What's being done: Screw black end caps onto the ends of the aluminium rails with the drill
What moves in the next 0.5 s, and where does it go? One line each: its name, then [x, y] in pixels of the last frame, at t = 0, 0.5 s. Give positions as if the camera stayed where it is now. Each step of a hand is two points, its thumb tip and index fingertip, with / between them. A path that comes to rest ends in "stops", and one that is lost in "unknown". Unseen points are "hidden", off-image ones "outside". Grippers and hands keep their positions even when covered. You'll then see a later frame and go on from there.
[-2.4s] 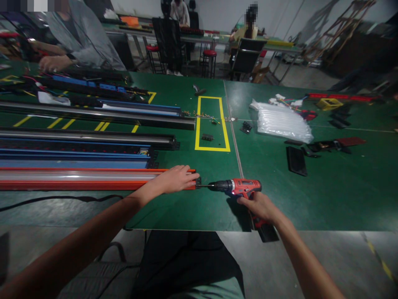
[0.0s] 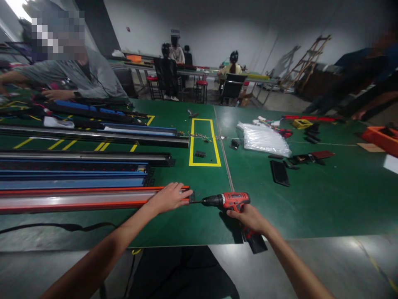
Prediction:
red and black cordless drill: [235, 203] [246, 206]
right hand: [229, 212]/[239, 217] [240, 213]/[248, 220]

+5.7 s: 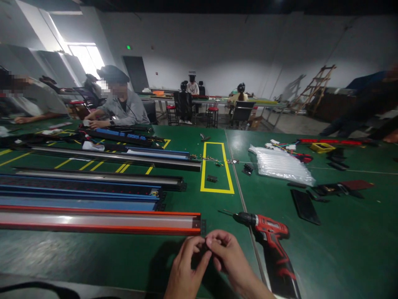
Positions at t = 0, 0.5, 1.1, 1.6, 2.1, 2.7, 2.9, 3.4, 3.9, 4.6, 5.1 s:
red and black cordless drill: [270, 230] [270, 230] [270, 231] [283, 267] [288, 280] [289, 281] [289, 280] [289, 280] [290, 280] [290, 278] [287, 271]
small black screw: [205, 242] [206, 257] hidden hidden [220, 251] [223, 251] [224, 251] [224, 251] [222, 251] [218, 240] [220, 229]
left hand: [206, 250]/[204, 243] [203, 263]/[204, 265] [203, 252]/[202, 265] [211, 250]/[211, 250] [223, 245]/[221, 246] [225, 247]/[223, 247] [225, 246]/[223, 247] [223, 248]/[222, 248] [226, 255]/[225, 253] [216, 267]/[214, 247] [196, 244]/[202, 223]
right hand: [206, 236]/[206, 242] [212, 252]/[210, 253] [271, 254]/[276, 255] outside/[292, 298] outside stops

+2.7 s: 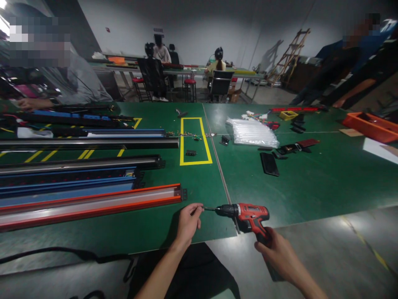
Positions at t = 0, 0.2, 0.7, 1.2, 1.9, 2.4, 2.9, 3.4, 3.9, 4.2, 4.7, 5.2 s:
red and black cordless drill: [252, 216] [252, 216] [253, 216] [252, 215] [252, 214] [250, 209] [247, 208] [241, 202] [236, 197] [235, 196] [230, 188] [228, 186]
small black screw: [203, 208] [204, 208] [204, 209] [202, 209] [199, 202] [201, 193] [203, 183] [195, 187] [187, 187] [185, 186] stops
left hand: [204, 205]/[203, 206] [204, 204]/[203, 206] [203, 206]/[203, 207] [206, 211]/[205, 210] [197, 221]/[195, 207] [179, 208]/[183, 191] [178, 203]/[182, 191] [177, 203]/[180, 194] stops

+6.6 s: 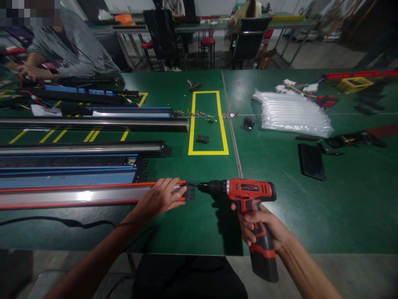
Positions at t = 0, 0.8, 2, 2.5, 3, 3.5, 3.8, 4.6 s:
right hand: [245, 218]/[237, 207] [243, 212]/[236, 206] [243, 212]/[236, 206] [243, 213]/[236, 206] [243, 212]/[236, 205] [243, 210]/[236, 204] stops

